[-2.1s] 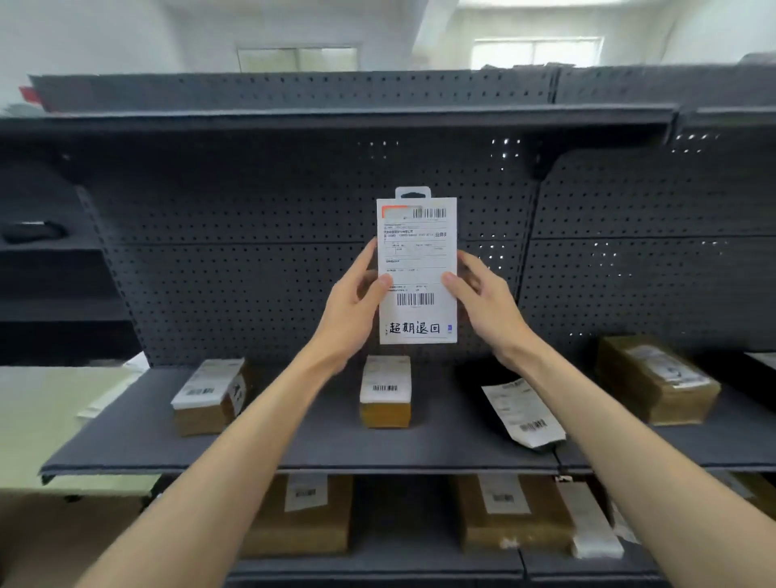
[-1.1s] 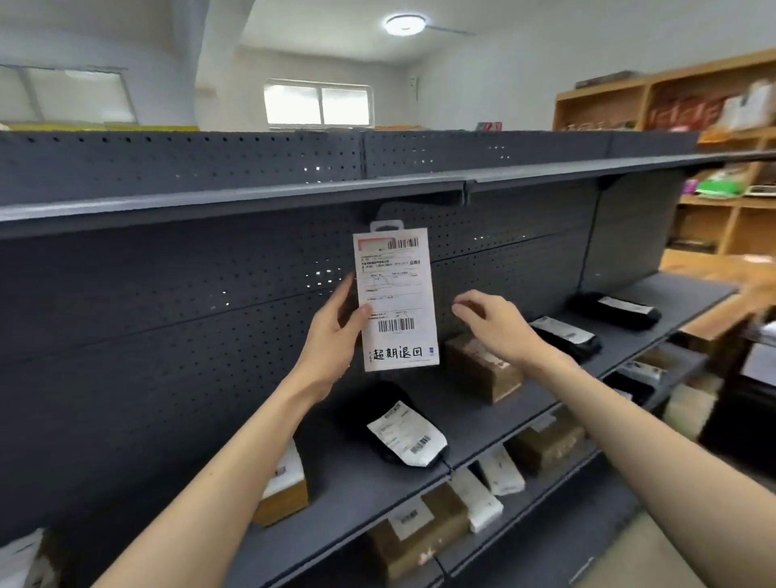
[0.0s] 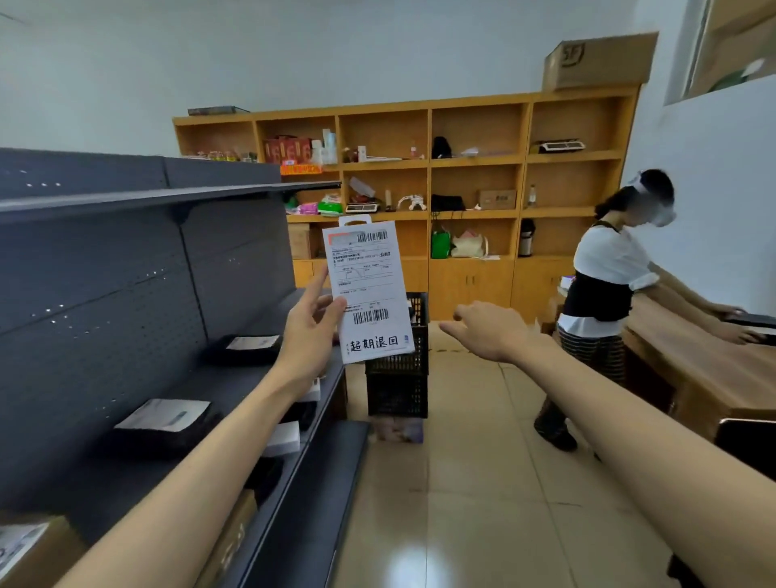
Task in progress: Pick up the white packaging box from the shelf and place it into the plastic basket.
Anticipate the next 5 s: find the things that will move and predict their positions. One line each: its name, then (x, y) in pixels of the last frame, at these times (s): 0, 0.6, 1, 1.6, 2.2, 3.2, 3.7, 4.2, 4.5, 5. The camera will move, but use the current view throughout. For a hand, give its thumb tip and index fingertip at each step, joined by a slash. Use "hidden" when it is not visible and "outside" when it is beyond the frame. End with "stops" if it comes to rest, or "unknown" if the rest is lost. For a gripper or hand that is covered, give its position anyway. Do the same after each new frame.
white hang-tab box with orange-marked label: (369, 291) (378, 243) (396, 229) (402, 226) (390, 234) (384, 302) (381, 319) stops
left hand: (342, 300)/(331, 259) (362, 246)/(357, 223) (384, 233)/(380, 215) (392, 229)/(390, 216) (384, 236)/(381, 228) (378, 302)/(377, 298) (375, 319)/(378, 320) (372, 260)/(370, 263) (351, 246)/(345, 250) (311, 262)/(302, 267)
right hand: (438, 318)/(458, 325) (415, 265)/(427, 269) (420, 253)/(431, 258) (416, 243)/(423, 247) (408, 243)/(414, 247) (390, 304)/(390, 306) (387, 317)/(387, 321) (380, 261)/(383, 264) (357, 243)/(358, 246) (316, 257)/(313, 259)

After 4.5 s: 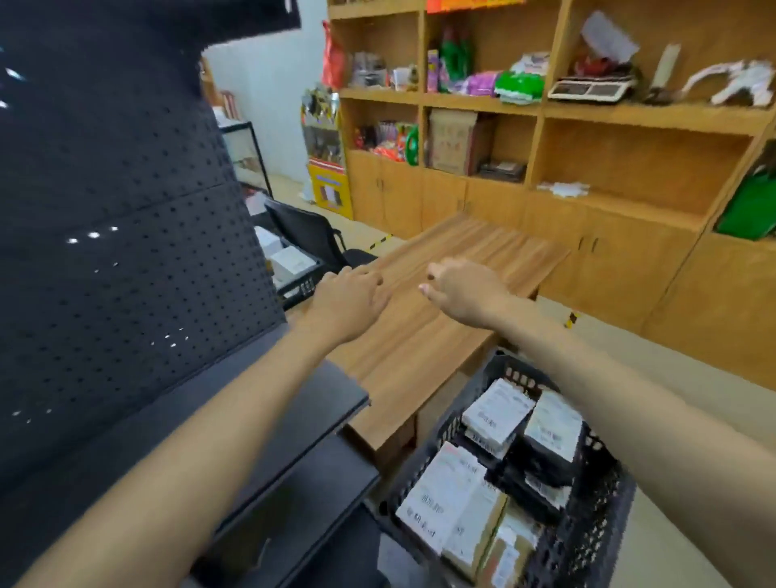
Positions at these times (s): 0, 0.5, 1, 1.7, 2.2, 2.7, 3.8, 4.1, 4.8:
left hand: (392, 288)/(380, 285) outside unknown
right hand: (422, 280)/(432, 278) outside/(31, 438) unknown

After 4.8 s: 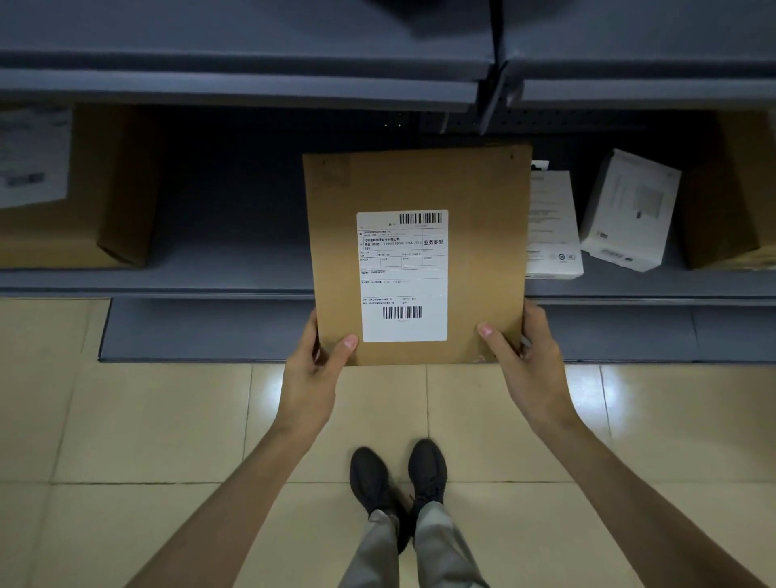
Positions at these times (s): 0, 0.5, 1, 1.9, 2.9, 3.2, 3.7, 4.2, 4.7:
brown cardboard box with shipping label: (417, 257) (417, 255) (394, 212) (380, 182) (418, 186) stops
white hang-tab box with printed text: (552, 224) (552, 224) (552, 224) (552, 224) (542, 223) (543, 228) (586, 236) (559, 245) (531, 261)
left hand: (348, 342)/(339, 308) (349, 338)/(339, 306) (323, 257)/(320, 244) (306, 215)/(283, 217) (530, 263)/(516, 239) (543, 268)/(522, 254) (608, 272)/(588, 298) (562, 277)/(556, 229) (515, 269)/(514, 271)
right hand: (484, 328)/(503, 304) (484, 324)/(503, 303) (456, 246)/(470, 242) (451, 208)/(475, 200) (567, 254)/(577, 262) (576, 258)/(577, 262) (612, 279)/(608, 268) (593, 271)/(571, 267) (575, 269)/(564, 284)

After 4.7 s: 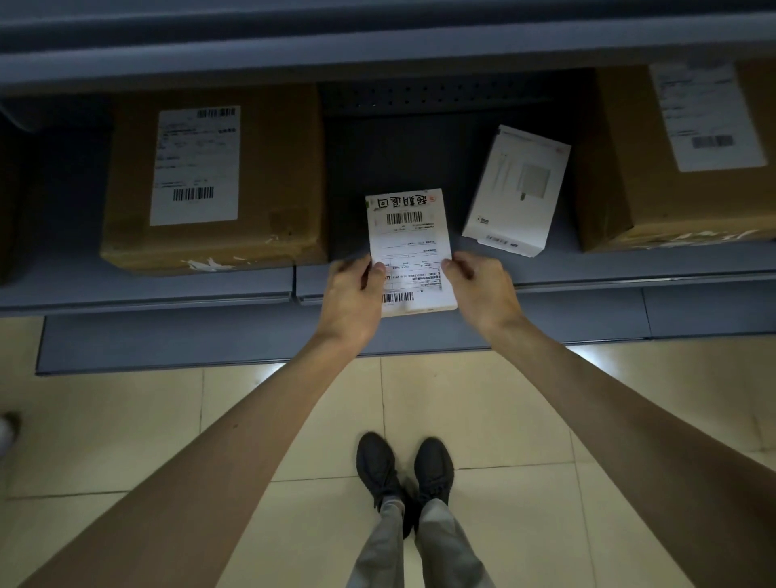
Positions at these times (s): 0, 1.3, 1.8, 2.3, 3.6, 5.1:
white hang-tab box with printed text: (410, 252) (417, 269) (416, 315) (414, 303) hidden hidden
left hand: (382, 264)/(390, 265) (385, 306)/(386, 299) (369, 302)/(374, 293) (369, 311)/(383, 287) unknown
right hand: (448, 260)/(443, 276) (465, 282)/(450, 275) (452, 281)/(433, 294) (450, 304)/(435, 299) unknown

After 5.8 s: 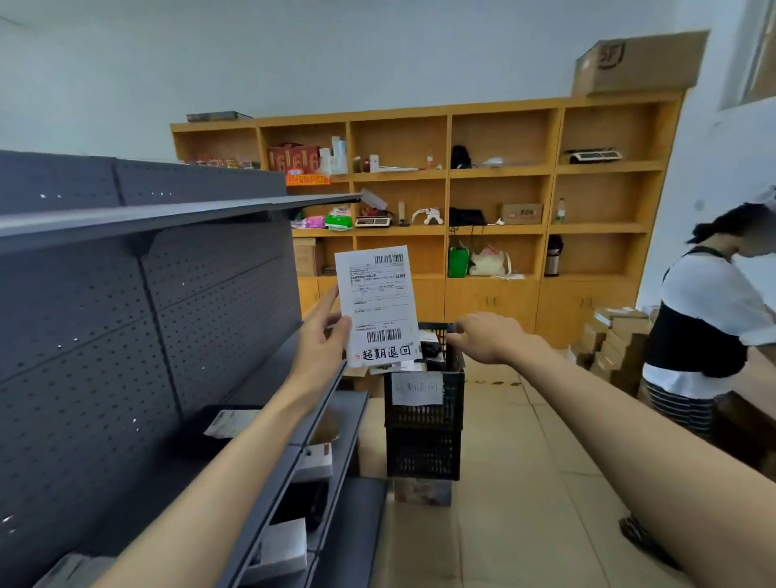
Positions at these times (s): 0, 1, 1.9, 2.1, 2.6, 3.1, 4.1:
white hang-tab box with printed text: (378, 307) (409, 228) (429, 238) (431, 246) (422, 289) (408, 326) (412, 294)
left hand: (346, 316)/(342, 278) (393, 244)/(390, 227) (416, 251)/(415, 241) (419, 259)/(417, 250) (412, 297)/(412, 292) (400, 327)/(404, 330) (380, 259)/(374, 263)
right hand: (444, 332)/(461, 341) (441, 258)/(453, 265) (443, 260)/(451, 264) (446, 267)/(452, 270) (431, 296)/(430, 302) (416, 329)/(417, 331) (386, 257)/(387, 260)

